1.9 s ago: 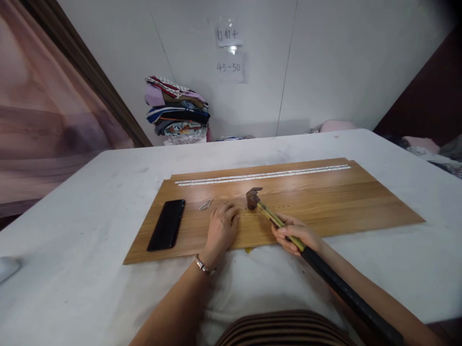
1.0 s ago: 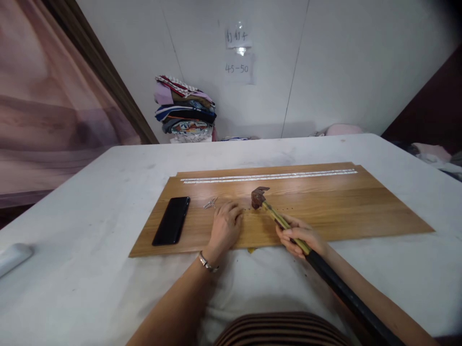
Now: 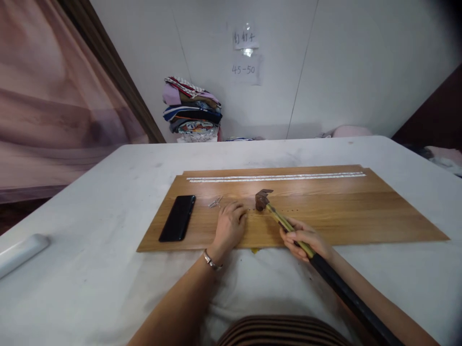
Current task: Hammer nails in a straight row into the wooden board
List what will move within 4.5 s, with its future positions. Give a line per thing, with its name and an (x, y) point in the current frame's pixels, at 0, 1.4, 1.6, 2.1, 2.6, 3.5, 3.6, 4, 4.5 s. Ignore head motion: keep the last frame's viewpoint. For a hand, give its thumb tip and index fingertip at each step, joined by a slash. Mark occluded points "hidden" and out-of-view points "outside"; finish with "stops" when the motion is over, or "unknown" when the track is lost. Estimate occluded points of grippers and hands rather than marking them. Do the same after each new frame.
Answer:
left hand: (244, 214)/(249, 213) (215, 204)/(216, 205) (213, 203)/(214, 207) (214, 204)/(214, 207) (212, 202)/(213, 203) (218, 203)/(219, 197) (220, 204)/(221, 198) (221, 205)/(223, 202) (222, 204)/(225, 203)

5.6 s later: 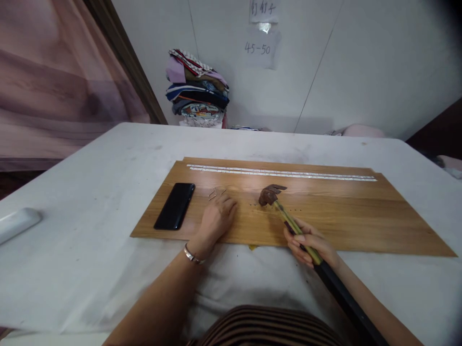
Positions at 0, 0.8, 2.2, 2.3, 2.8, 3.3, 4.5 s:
left hand: (234, 204)/(236, 208) (239, 205)/(239, 209) (256, 222)/(252, 226) stops

